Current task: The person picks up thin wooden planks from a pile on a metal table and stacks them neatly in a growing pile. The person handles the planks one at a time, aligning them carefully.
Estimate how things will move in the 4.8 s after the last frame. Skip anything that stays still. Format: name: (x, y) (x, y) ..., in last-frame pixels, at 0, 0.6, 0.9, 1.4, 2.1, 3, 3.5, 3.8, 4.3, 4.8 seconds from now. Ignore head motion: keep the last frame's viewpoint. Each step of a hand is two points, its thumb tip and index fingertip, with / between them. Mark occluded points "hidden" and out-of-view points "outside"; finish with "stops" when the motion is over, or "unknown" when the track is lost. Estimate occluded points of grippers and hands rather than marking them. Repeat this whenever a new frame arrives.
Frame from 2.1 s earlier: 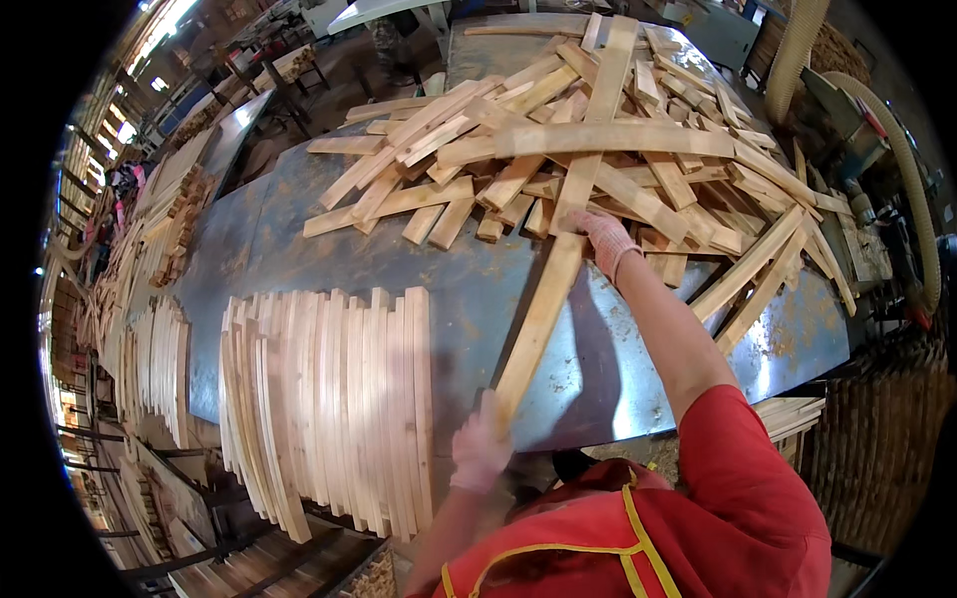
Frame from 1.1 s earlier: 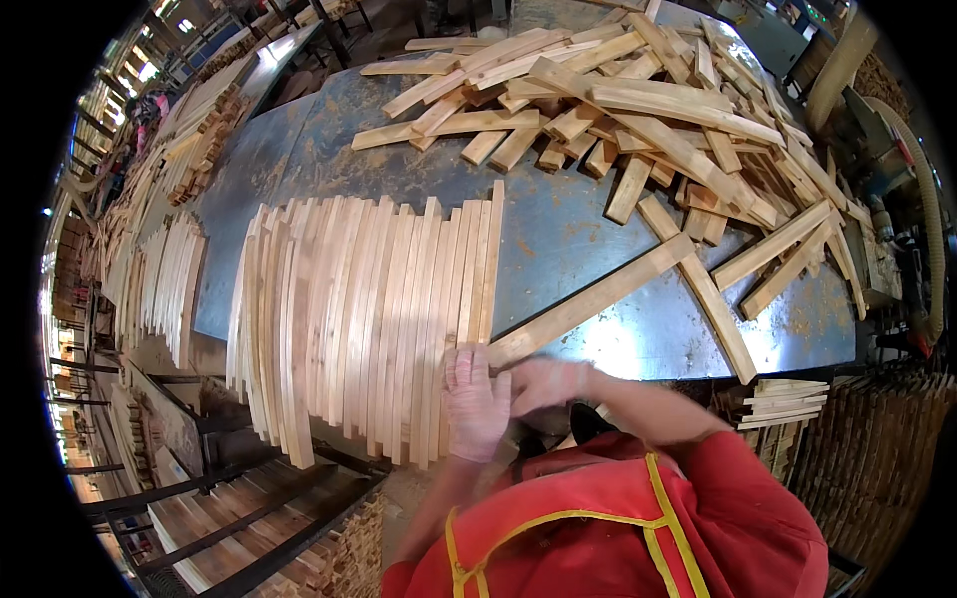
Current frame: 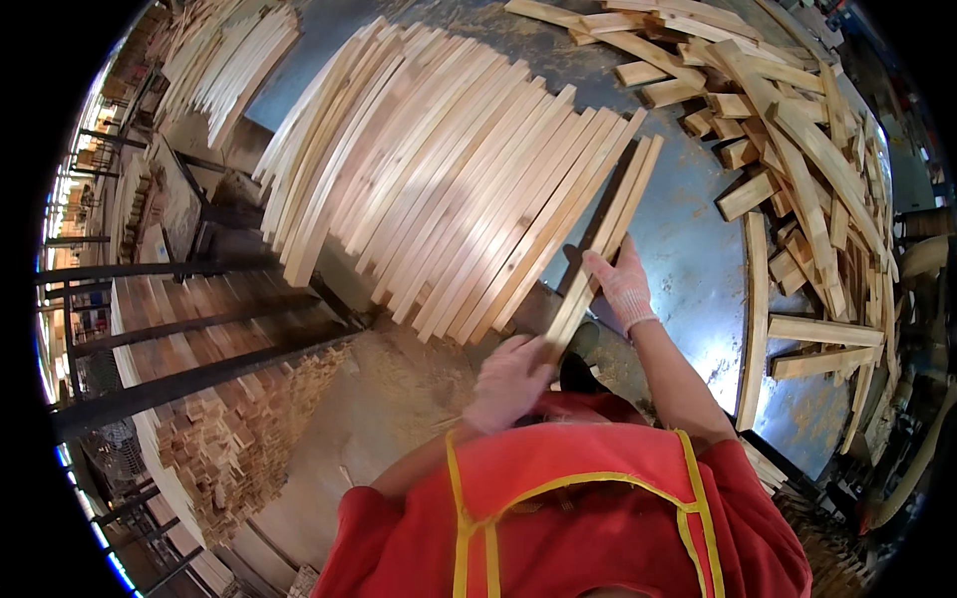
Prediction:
wooden plank: (601, 244) (600, 237) (597, 235) (589, 201) (561, 233) hidden hidden hidden hidden hidden
wooden plank: (615, 242) (611, 248) (617, 232) (589, 238) (589, 238) (556, 229) (548, 229) (515, 230) (427, 163) (398, 148)
wooden plank: (827, 161) (827, 161) (827, 161) (757, 216) (576, 241) (587, 256) (587, 256) (587, 256) hidden hidden
wooden plank: hidden hidden hidden (838, 172) (838, 172) (765, 206) (632, 239) (624, 249) (578, 238) (560, 247)
left hand: (550, 368)/(540, 338) (554, 338)/(524, 302) (584, 309)/(542, 256) (550, 325)/(523, 269) (327, 247)/(315, 213) (487, 307)/(501, 299) (445, 314)/(469, 284) (439, 310)/(429, 265) (404, 238)/(401, 195) (360, 241)/(346, 197)
right hand: (589, 255)/(613, 233) (603, 257)/(617, 239) (675, 206)/(671, 212) (754, 211)/(746, 206) (560, 259)/(585, 238) (767, 191)/(760, 191) (597, 296)/(598, 289) (597, 283)/(600, 278) (539, 280)/(575, 264) (748, 159)/(743, 157)

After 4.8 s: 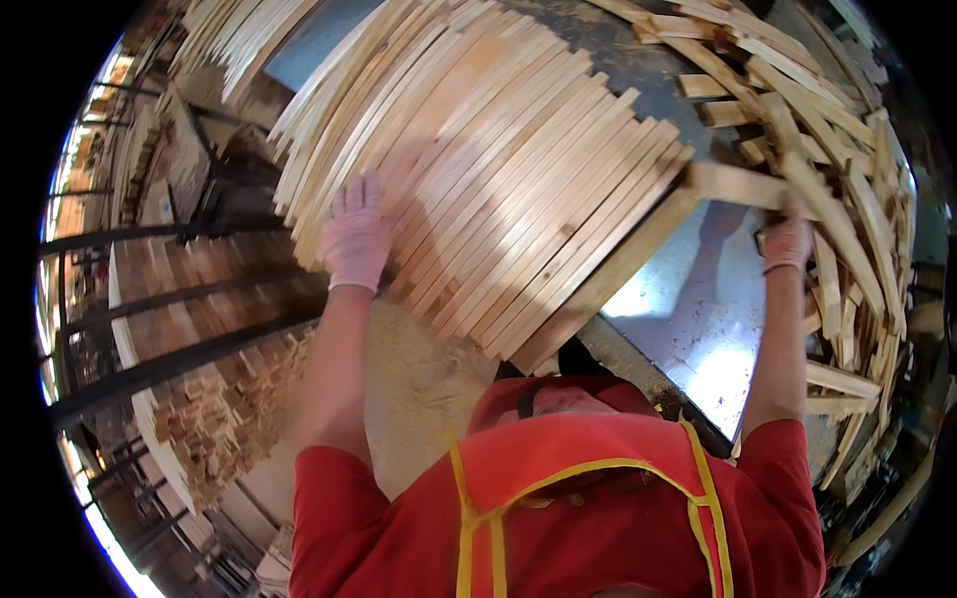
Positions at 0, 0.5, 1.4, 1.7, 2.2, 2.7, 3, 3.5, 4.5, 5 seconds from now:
wooden plank: (434, 127) (402, 160) hidden hidden hidden hidden hidden hidden hidden hidden
wooden plank: (763, 191) (592, 291) (626, 257) (626, 257) (626, 257) hidden hidden hidden hidden hidden
wooden plank: (830, 221) (830, 221) (830, 221) (808, 271) (687, 285) (721, 242) (674, 220) (448, 28) outside hidden
left hand: (383, 224)/(372, 175) (489, 336)/(499, 347) (450, 282)/(451, 234) (396, 235)/(376, 189) (555, 333)/(564, 292) (579, 332)/(588, 286) (566, 301)/(577, 277) (525, 253)/(538, 226) (384, 96)/(387, 59) (257, 99)/(255, 93)
right hand: (792, 197)/(785, 192) (593, 305)/(625, 275) (670, 270)/(680, 241) (753, 269)/(767, 236) (663, 226)/(671, 242) (616, 248)/(631, 244) (607, 250)/(629, 241) (543, 189)/(564, 197) (428, 80)/(433, 53) (423, 115)/(439, 82)

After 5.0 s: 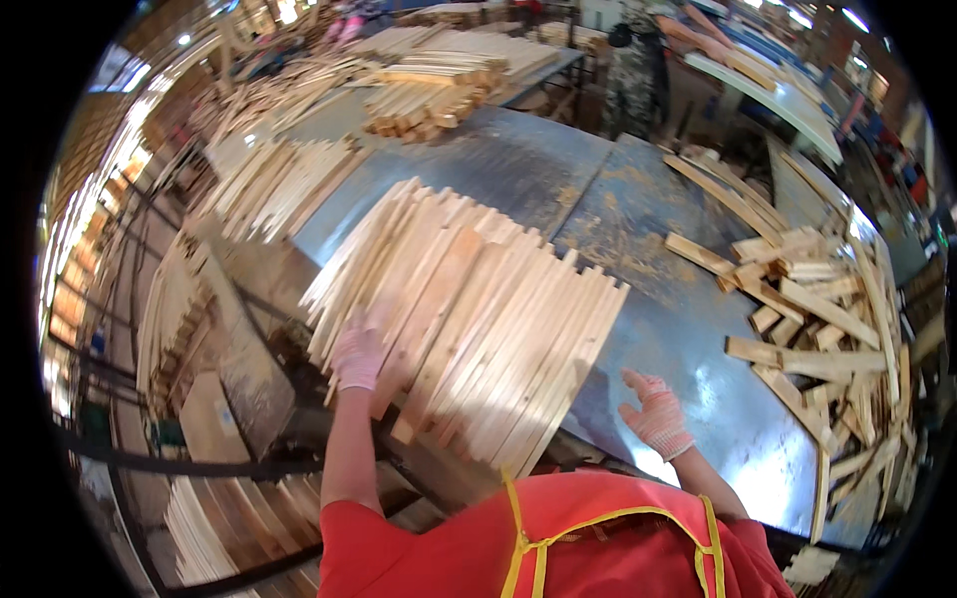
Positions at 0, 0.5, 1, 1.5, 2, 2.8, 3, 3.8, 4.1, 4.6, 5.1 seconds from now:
wooden plank: (808, 362) (804, 357) (778, 386) (715, 357) (611, 347) hidden hidden hidden hidden hidden hidden
wooden plank: (792, 404) (792, 404) (792, 404) (792, 404) (792, 404) (721, 418) (693, 379) hidden hidden hidden hidden
wooden plank: (830, 312) (830, 312) (830, 312) (830, 312) (830, 312) (829, 315) (794, 330) hidden hidden hidden hidden
wooden plank: hidden hidden hidden hidden hidden hidden hidden (912, 382) (878, 342) (802, 336) hidden
wooden plank: hidden (726, 202) (726, 202) (726, 202) (726, 202) (726, 202) (726, 202) (726, 202) (726, 202) (721, 211) (721, 278)
wooden plank: hidden hidden hidden hidden hidden hidden hidden hidden hidden (774, 241) (760, 297)
left hand: (372, 337)/(364, 327) (557, 402)/(562, 366) (687, 431)/(706, 384) (666, 443)/(656, 415) (571, 431)/(562, 404) (693, 438)/(692, 403) (683, 433)/(660, 412) (581, 430)/(568, 394) (684, 365)/(688, 324) (759, 239)/(735, 207) (747, 367)/(733, 318)
right hand: (621, 409)/(623, 374) (754, 383)/(767, 358) (732, 396)/(733, 393) (686, 430)/(676, 424) (605, 394)/(605, 377) (815, 324)/(820, 310) (792, 345)/(792, 334) (719, 416)/(715, 398) (882, 326)/(886, 319) (875, 297)/(877, 303) (812, 358)/(824, 335)

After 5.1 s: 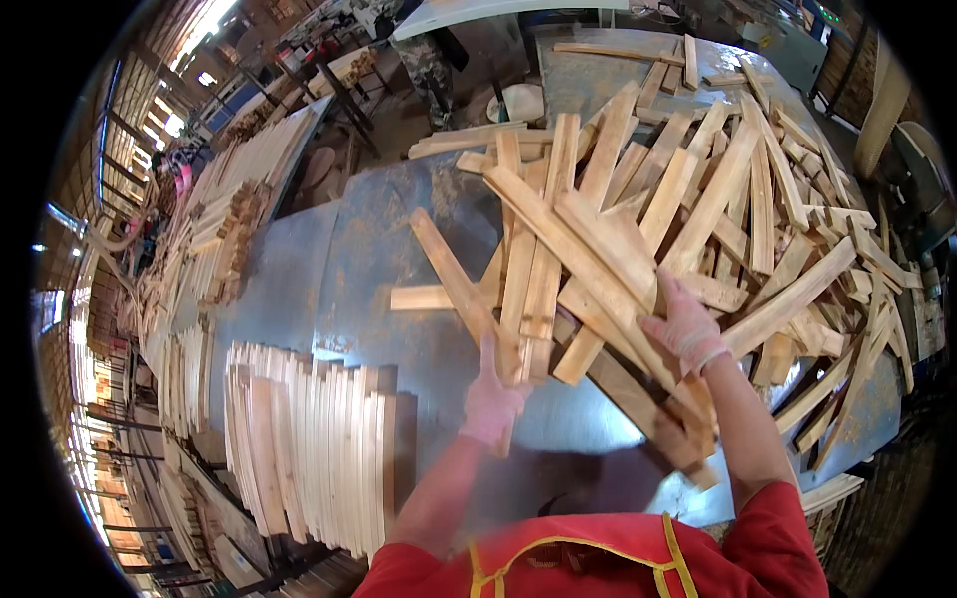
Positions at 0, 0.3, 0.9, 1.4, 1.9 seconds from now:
wooden plank: (461, 292) (457, 386) (408, 444) (400, 435) hidden
wooden plank: (519, 284) (490, 393) (424, 451) (414, 438) (423, 437)
wooden plank: (550, 239) (550, 239) (550, 239) (537, 335) (481, 428)
left hand: (528, 389)/(483, 338) (493, 505)/(460, 466) (444, 552)/(409, 529) (422, 513)/(392, 490) (441, 511)/(438, 499)
right hand: (644, 321)/(662, 269) (619, 392)/(634, 344) (420, 498)/(435, 477) (524, 386)/(541, 368) (456, 530)/(450, 511)

